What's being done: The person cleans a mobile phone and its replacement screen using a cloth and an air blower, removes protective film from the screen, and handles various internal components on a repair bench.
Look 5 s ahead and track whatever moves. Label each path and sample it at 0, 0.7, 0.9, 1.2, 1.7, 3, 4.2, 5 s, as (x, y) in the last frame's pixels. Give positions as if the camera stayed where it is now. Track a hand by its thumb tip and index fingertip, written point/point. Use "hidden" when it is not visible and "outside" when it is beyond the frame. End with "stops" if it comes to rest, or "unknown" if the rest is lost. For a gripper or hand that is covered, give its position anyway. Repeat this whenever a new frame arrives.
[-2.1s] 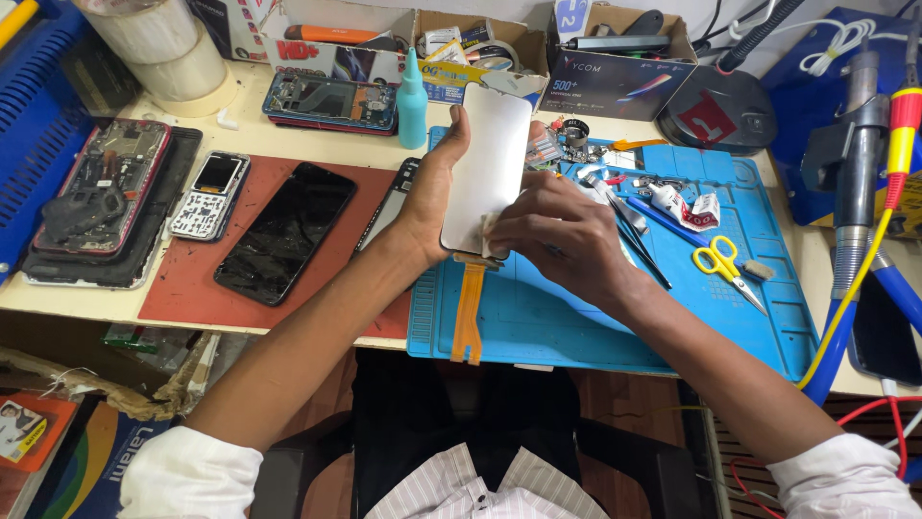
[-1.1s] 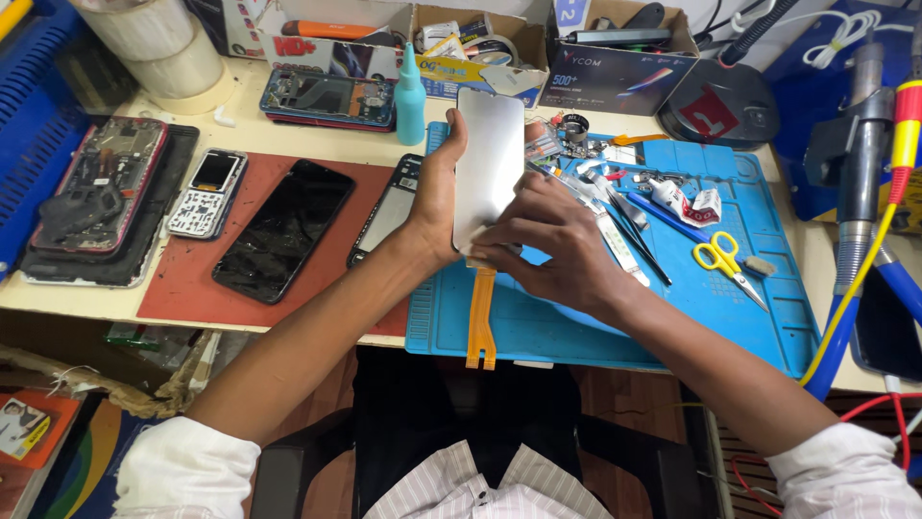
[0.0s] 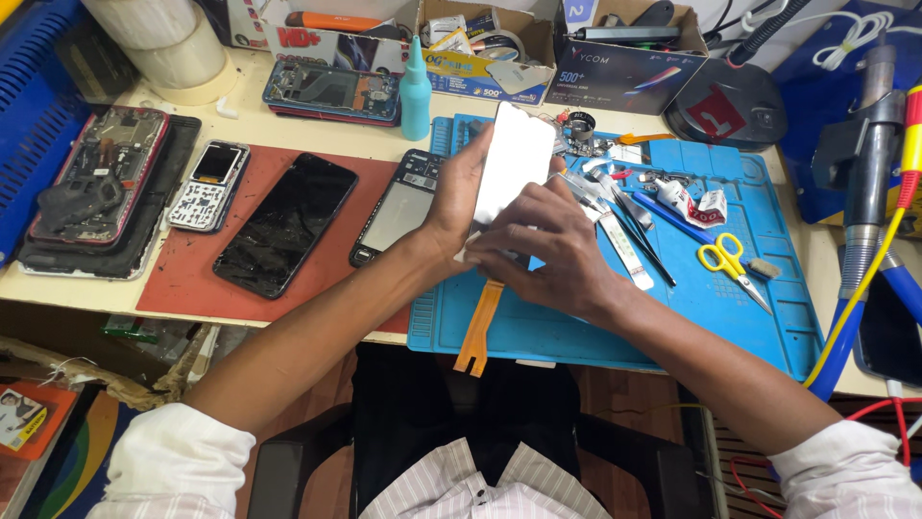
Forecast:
phone screen with silver back and orange flex cable: (510, 180) (516, 195) (515, 195) (511, 200) (517, 200) (521, 225) stops
small white cleaning cloth: (465, 251) (487, 213) (493, 202) (503, 186) hidden (565, 139) (555, 150) (561, 143)
left hand: (485, 122)/(543, 131) (506, 140)/(555, 141) (506, 139)/(557, 152) (511, 134)/(557, 160) (515, 148)/(563, 171) (527, 155)/(568, 198) (534, 149)/(568, 189) (534, 148)/(566, 190)
right hand: (480, 259)/(482, 245) (488, 258)/(494, 250) (505, 240)/(497, 231) (511, 204)/(509, 192) (511, 245)/(501, 225) (565, 142)/(574, 140) (560, 162)/(564, 157) (558, 162)/(563, 151)

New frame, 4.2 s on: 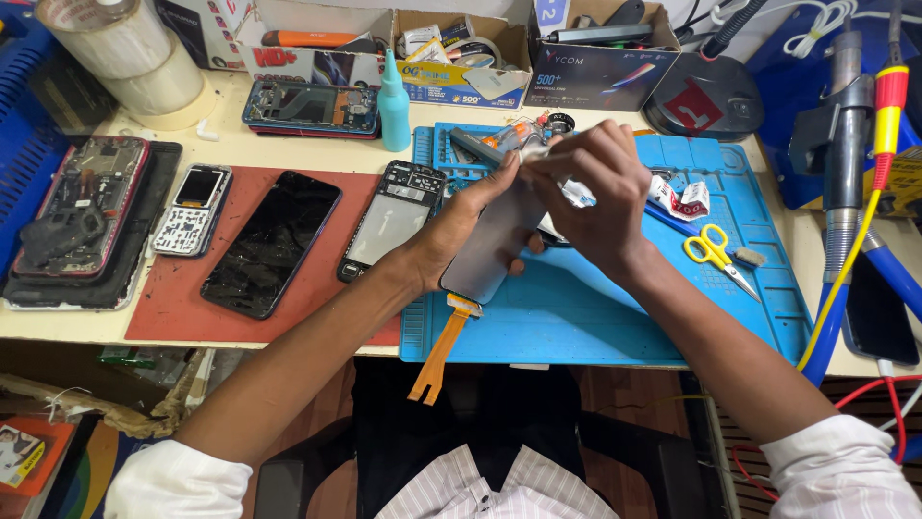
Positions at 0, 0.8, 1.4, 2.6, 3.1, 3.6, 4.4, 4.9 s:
phone screen with silver back and orange flex cable: (496, 231) (497, 229) (493, 206) (452, 158) (464, 176) (479, 186) (456, 184) (456, 181)
small white cleaning cloth: (532, 154) (538, 147) (547, 137) (499, 215) (521, 214) (522, 210) (489, 168) (493, 168)
teal squeeze bottle with nozzle: (393, 108) (393, 108) (393, 108) (393, 108) (393, 108) (393, 108) (389, 101) (470, 38)
left hand: (510, 154)/(547, 191) (510, 154)/(546, 193) (488, 135)/(544, 156) (412, 94)/(466, 92) (484, 136)/(494, 130) (511, 197)/(496, 148) (474, 163)/(462, 140) (481, 166)/(469, 147)
right hand: (538, 165)/(541, 160) (536, 166)/(540, 155) (546, 148)/(552, 137) (504, 230)/(503, 223) (534, 193)/(530, 185) (535, 185)/(527, 181) (372, 111)/(381, 69) (457, 31)/outside

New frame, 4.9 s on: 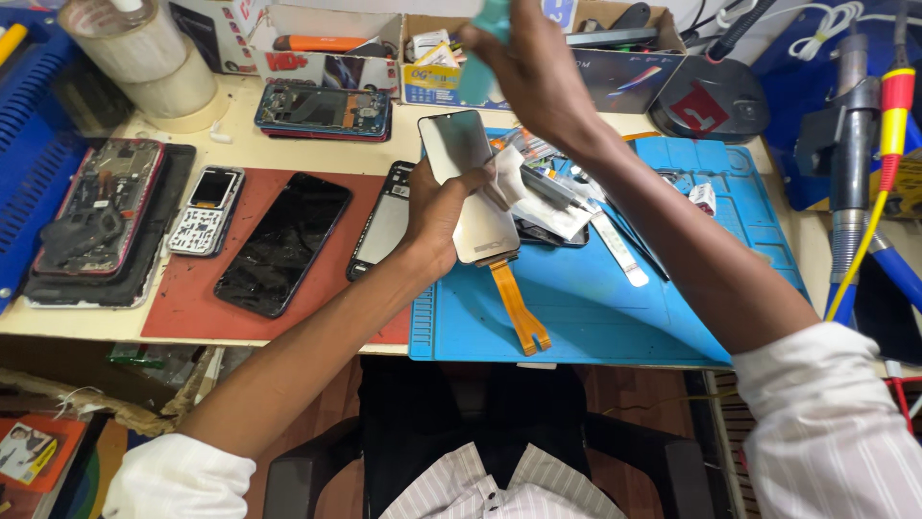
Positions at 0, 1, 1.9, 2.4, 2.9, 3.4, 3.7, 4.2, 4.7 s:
phone screen with silver back and orange flex cable: (470, 186) (475, 178) (469, 175) (467, 175) (468, 178) (479, 184) (432, 164) (432, 163) (463, 173)
small white cleaning cloth: (506, 173) (517, 170) (507, 170) (505, 172) (504, 173) (515, 178) (465, 150) (464, 150) (500, 165)
teal squeeze bottle with nozzle: (486, 46) (568, 135) (590, 142) (592, 142) (591, 143) (612, 98) (526, 94) (419, 79) (412, 98)
left hand: (494, 171)/(482, 153) (497, 163)/(490, 141) (487, 159)/(480, 140) (485, 160)/(475, 141) (486, 161)/(476, 141) (496, 169)/(488, 151) (445, 140)/(432, 132) (443, 140)/(434, 129) (476, 154)/(478, 141)
right hand: (473, 39)/(494, 5) (532, 150)/(565, 70) (572, 170)/(578, 116) (579, 175)/(577, 125) (580, 174)/(572, 129) (602, 112)/(614, 64) (510, 118)/(523, 81) (439, 87)/(423, 76) (519, 107)/(501, 99)

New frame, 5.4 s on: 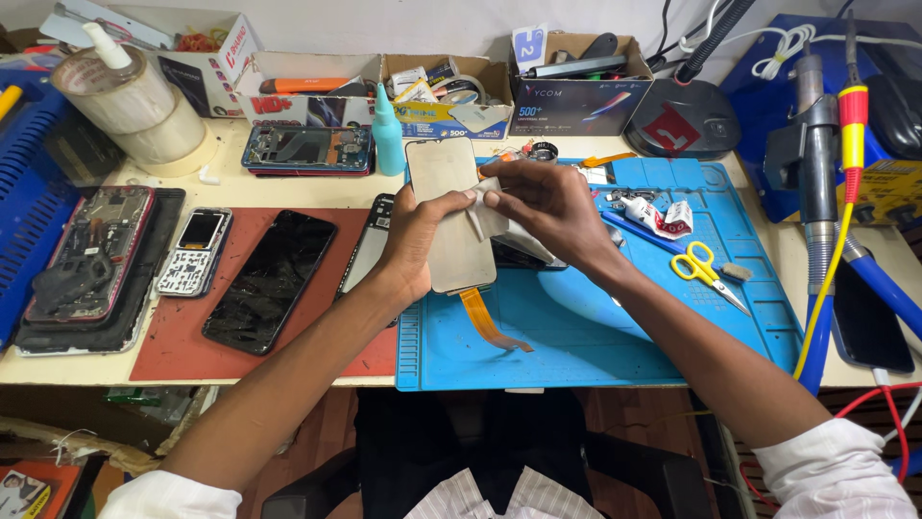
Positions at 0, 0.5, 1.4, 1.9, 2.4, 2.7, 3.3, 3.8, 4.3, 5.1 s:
phone screen with silver back and orange flex cable: (451, 213) (448, 213) (448, 213) (447, 212) (452, 211) (458, 200) (456, 189) (461, 196) stops
small white cleaning cloth: (487, 211) (487, 211) (487, 210) (490, 208) (529, 171) (504, 205) (486, 210) hidden hidden hidden
left hand: (465, 197)/(460, 176) (470, 198)/(459, 174) (470, 198)/(461, 173) (472, 196)/(460, 171) (460, 189)/(475, 172) (467, 181)/(462, 161) (466, 184)/(468, 156) (470, 192)/(474, 157) (469, 191)/(477, 169) (471, 197)/(480, 169)
right hand: (488, 201)/(481, 171) (486, 207)/(481, 177) (485, 205)/(482, 175) (496, 192)/(490, 185) (540, 149)/(544, 158) (506, 193)/(509, 180) (496, 216)/(486, 210) (495, 224)/(486, 219) (506, 232)/(478, 234) (505, 262)/(473, 256)

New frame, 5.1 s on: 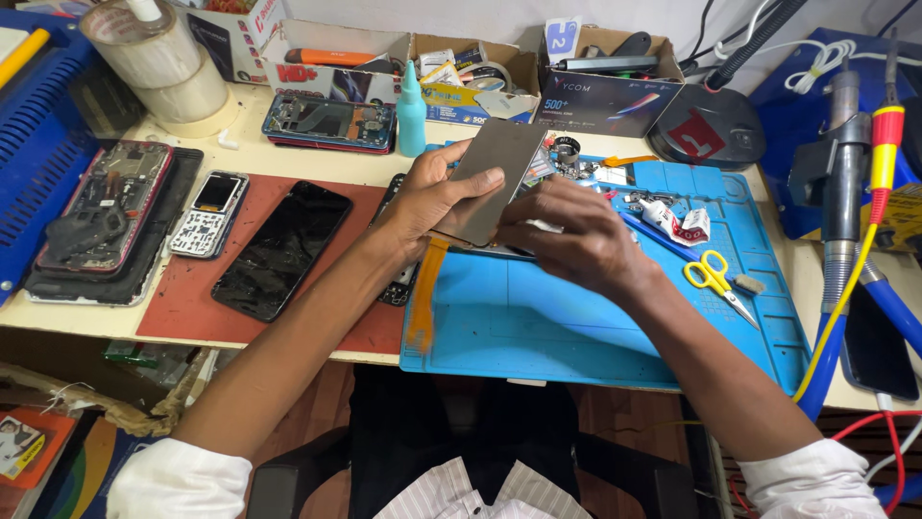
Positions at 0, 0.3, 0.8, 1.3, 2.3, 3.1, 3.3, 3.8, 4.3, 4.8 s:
phone screen with silver back and orange flex cable: (488, 182) (494, 186) (497, 191) (503, 195) (492, 216) (489, 222) (486, 220) (483, 219) (491, 241) (491, 252)
small white cleaning cloth: hidden hidden hidden hidden (571, 185) (566, 195) (570, 198) (564, 194) (560, 185) (566, 203)
left hand: (498, 177)/(507, 150) (503, 186)/(513, 148) (507, 194)/(519, 146) (513, 200)/(522, 148) (521, 190)/(539, 169) (522, 201)/(537, 173) (520, 198)/(533, 170) (516, 196)/(532, 168) (527, 222)/(539, 198) (531, 236)/(547, 216)
right hand: (527, 246)/(496, 235) (566, 183)/(534, 176) (590, 160)/(559, 155) (593, 156)/(571, 154) (571, 154)/(567, 150) (561, 173)/(563, 166) (562, 170)/(561, 162) (559, 166)/(559, 155) (547, 174)/(546, 159) (544, 176)/(542, 162)

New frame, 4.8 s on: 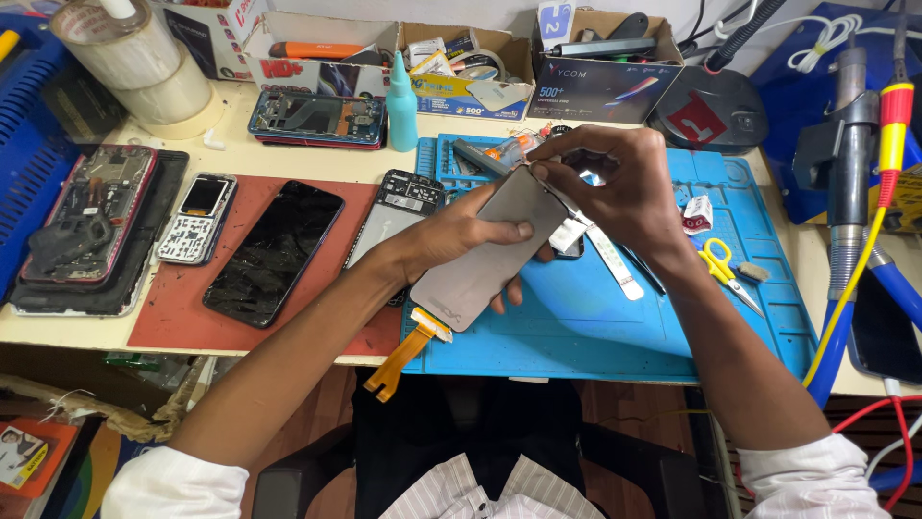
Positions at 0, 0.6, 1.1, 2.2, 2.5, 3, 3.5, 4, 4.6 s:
phone screen with silver back and orange flex cable: (487, 248) (485, 255) (499, 197) (456, 141) (455, 140) (450, 138) (469, 155) (517, 219) (507, 221)
small white cleaning cloth: (562, 196) (561, 201) (595, 178) (560, 189) (562, 190) (562, 195) (565, 205) (553, 184) (550, 189)
left hand: (526, 231)/(543, 210) (527, 242)/(544, 223) (413, 83)/(537, 152) (493, 156)/(500, 144) (496, 154)/(500, 140) (489, 153)/(493, 137) (509, 180)/(508, 161) (547, 251)/(552, 228) (538, 223)/(544, 198)
right hand: (539, 169)/(537, 155) (539, 178)/(533, 159) (588, 146)/(576, 146) (547, 156)/(542, 149) (551, 162)/(549, 146) (552, 167)/(558, 145) (547, 173)/(579, 148) (543, 157)/(582, 143) (541, 157)/(580, 143)

